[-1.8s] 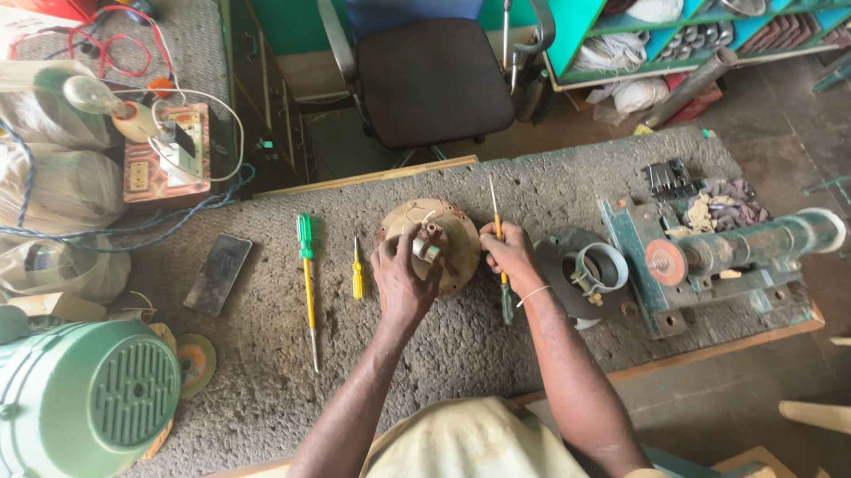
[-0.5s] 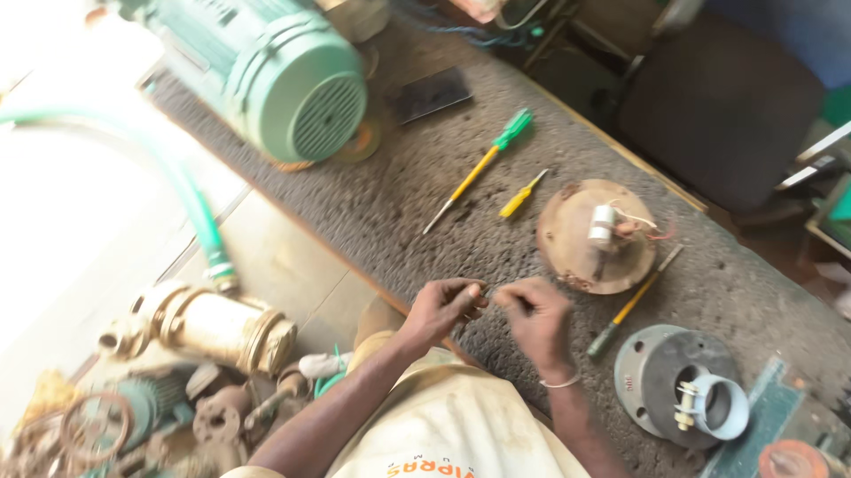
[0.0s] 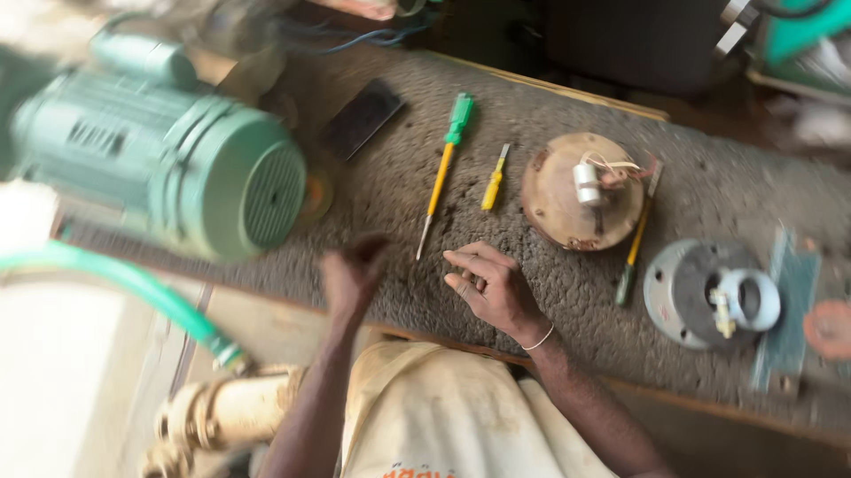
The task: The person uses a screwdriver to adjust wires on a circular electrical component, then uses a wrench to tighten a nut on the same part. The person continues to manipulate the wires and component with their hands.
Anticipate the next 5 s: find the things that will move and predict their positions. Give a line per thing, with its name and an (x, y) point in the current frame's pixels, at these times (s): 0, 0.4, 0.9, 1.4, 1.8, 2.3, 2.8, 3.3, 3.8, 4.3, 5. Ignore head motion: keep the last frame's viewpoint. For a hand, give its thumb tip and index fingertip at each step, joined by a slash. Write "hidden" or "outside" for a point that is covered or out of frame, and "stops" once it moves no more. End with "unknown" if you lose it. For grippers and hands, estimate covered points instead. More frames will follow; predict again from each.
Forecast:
round tan metal housing with wires: (584, 191) (584, 191) (596, 205) (576, 239) (591, 221) (583, 236) (570, 239) (580, 235) stops
small white cylindrical component with leads: (586, 183) (586, 183) (586, 183) (586, 183) (603, 243) (607, 246) (608, 242) (591, 287) (544, 294) (497, 298) (404, 255)
left hand: (387, 251)/(387, 242) (373, 227)/(366, 215) (561, 167)/(552, 152) (514, 235)/(508, 219) (555, 270)/(561, 241) (593, 241)/(595, 224) (580, 239)/(590, 225) (560, 244)/(556, 197) (536, 260)/(541, 252) (533, 257)/(524, 267) (364, 199)/(367, 196)
right hand: (449, 279)/(447, 257) (607, 269)/(616, 256) (636, 212)/(663, 188) (610, 250)/(617, 221) (593, 277)/(620, 234) (574, 263)/(611, 223) (592, 244)/(615, 217) (564, 289)/(607, 280) (516, 308)/(554, 282) (556, 263)/(547, 250) (553, 260)/(551, 246)

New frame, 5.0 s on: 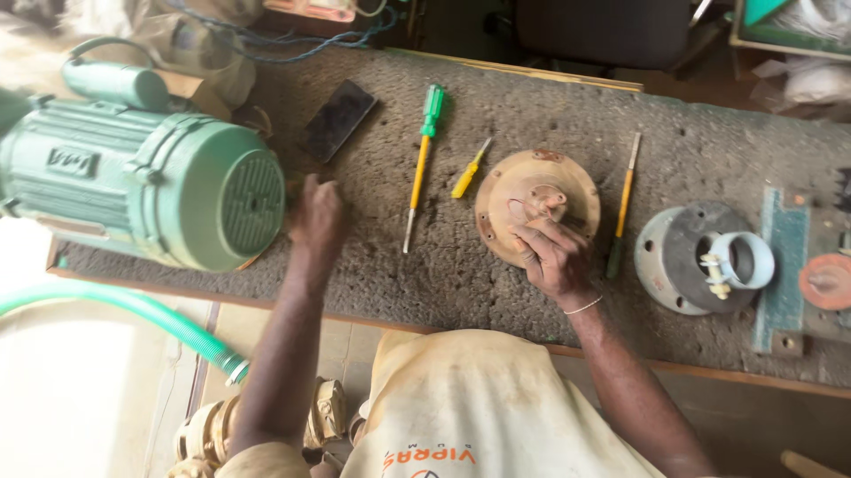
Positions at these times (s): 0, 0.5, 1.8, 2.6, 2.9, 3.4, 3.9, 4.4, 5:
small white cylindrical component with leads: (373, 252) (299, 228) stops
large yellow screwdriver with bright green handle: (422, 166) (422, 166) (422, 166) (422, 166) (422, 166) (422, 166) (422, 166) (422, 166) (419, 133)
left hand: (331, 202)/(333, 198) (476, 242)/(479, 198) (541, 258)/(548, 242) (556, 212)/(549, 201) (561, 209)/(559, 196) (557, 206)/(555, 195) (562, 208)/(555, 197) (525, 194)/(525, 180) (409, 181)/(408, 184)
right hand: (517, 236)/(513, 223) (578, 232)/(582, 200) (547, 222)/(559, 205) (570, 259)/(571, 235) (582, 271)/(587, 276) (553, 230)/(555, 221) (563, 276)/(567, 284) (598, 253)/(620, 232) (644, 232)/(668, 193)

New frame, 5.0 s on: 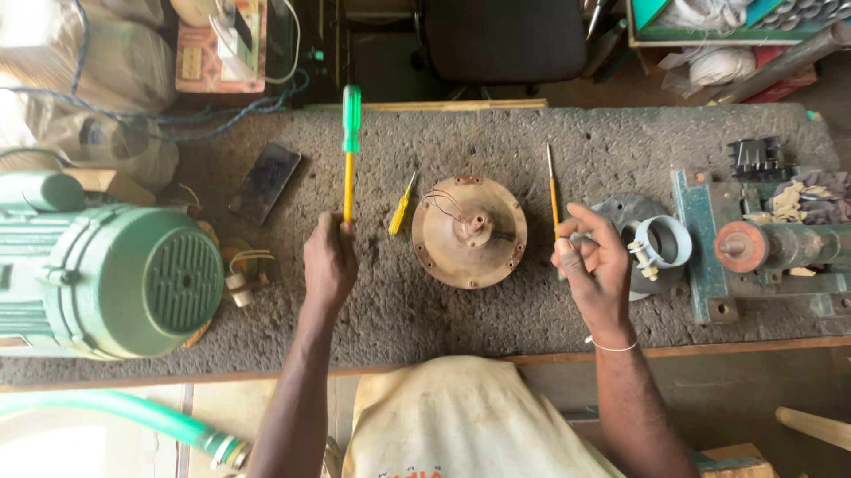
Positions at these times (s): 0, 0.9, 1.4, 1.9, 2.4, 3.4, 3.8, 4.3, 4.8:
round tan metal housing with wires: (469, 232) (504, 235) (484, 248) (466, 259) (471, 256) (468, 252) (470, 253) (467, 257) (475, 261)
large yellow screwdriver with bright green handle: (348, 179) (551, 229) (570, 248) (600, 213) (581, 213) (503, 138) (531, 151) (569, 181) (586, 217)
left hand: (348, 224)/(349, 227) (522, 230)/(502, 185) (505, 244)/(495, 200) (475, 277)/(466, 209) (468, 281)/(468, 208) (480, 260)/(477, 227) (478, 262)/(480, 223) (484, 253)/(475, 218) (527, 238)/(534, 191)
right hand: (557, 239)/(573, 199) (529, 219)/(544, 208) (546, 220)/(559, 206) (673, 209)/(626, 178) (660, 213)/(613, 183) (572, 174)/(575, 171) (650, 178)/(612, 205) (650, 158)/(619, 174) (629, 173)/(590, 195)

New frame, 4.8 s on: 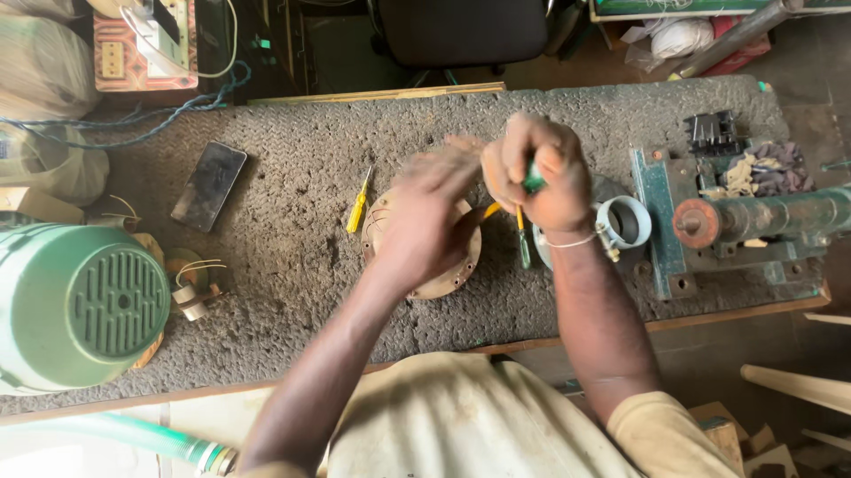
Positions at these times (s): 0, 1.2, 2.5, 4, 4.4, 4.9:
large yellow screwdriver with bright green handle: (508, 197) (517, 196) (664, 226) (562, 208) (546, 184) (504, 179)
left hand: (474, 220)/(476, 171) (502, 221)/(494, 206) (482, 206)/(471, 200) (434, 250)/(392, 192) (439, 252)/(414, 183) (449, 249)/(433, 195)
right hand: (554, 148)/(524, 173) (497, 210)/(509, 189) (618, 221)/(632, 205) (546, 202)/(618, 169) (534, 173)/(654, 143) (494, 172)/(576, 134)

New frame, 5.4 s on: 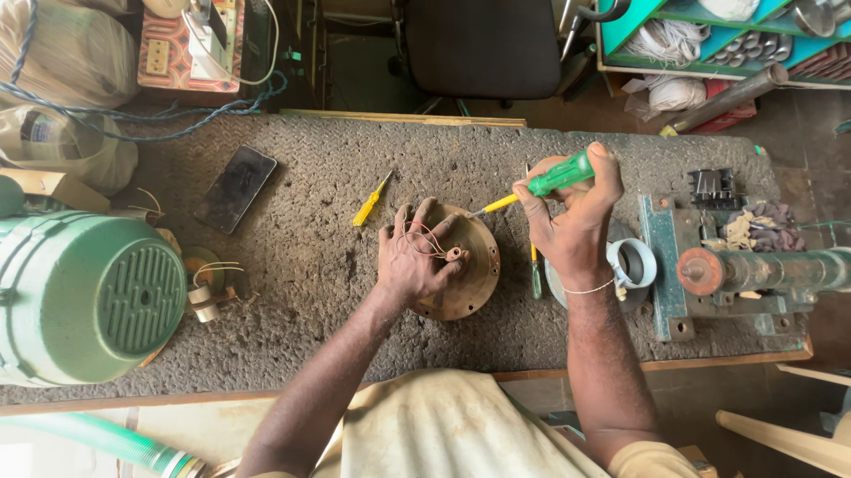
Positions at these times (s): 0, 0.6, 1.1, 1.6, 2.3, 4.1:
large yellow screwdriver with bright green handle: (525, 193) (530, 182) (527, 191) (513, 157) (534, 137) hidden
left hand: (462, 263)/(456, 216) (463, 263)/(457, 218) (464, 263)/(456, 218) (466, 258)/(443, 214) (463, 259)/(444, 222) (464, 249)/(413, 239)
right hand: (517, 185)/(587, 148) (524, 177)/(603, 144) (520, 188)/(593, 150) (568, 117)/(559, 125) (618, 76)/(610, 99) unknown

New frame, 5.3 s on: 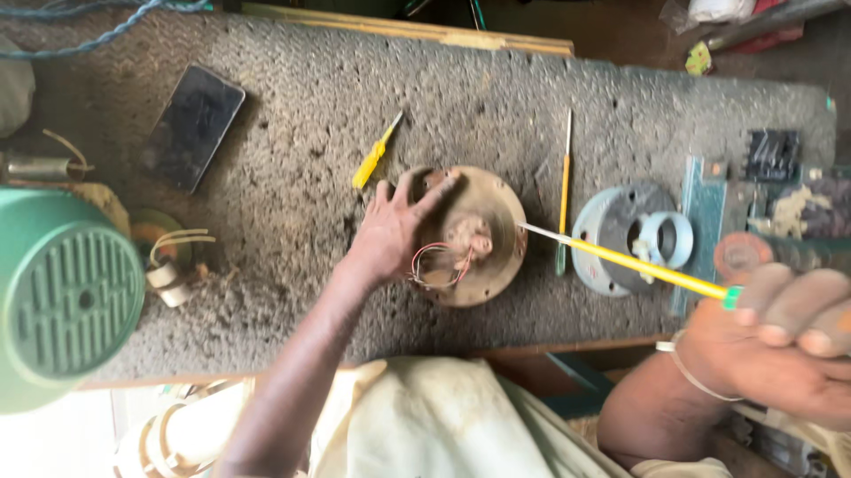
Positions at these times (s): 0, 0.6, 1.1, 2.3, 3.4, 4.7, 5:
round tan metal housing with wires: (461, 236) (466, 244) (468, 247) (473, 225) (477, 217) stops
large yellow screwdriver with bright green handle: (711, 291) (702, 347) (711, 416) (545, 216) (523, 238) stops
flat steel wrench: hidden hidden hidden hidden (680, 320) (561, 303) (544, 291)
left hand: (453, 269)/(453, 172) (476, 360)/(467, 287) (478, 321)/(499, 249) (482, 291)/(485, 230) (501, 284)/(504, 211) stops
right hand: outside/(803, 344) outside/(816, 389) outside/(822, 449) (538, 234)/(566, 201) (671, 335)/(667, 331) (549, 322)/(549, 319) (551, 322)/(551, 318)

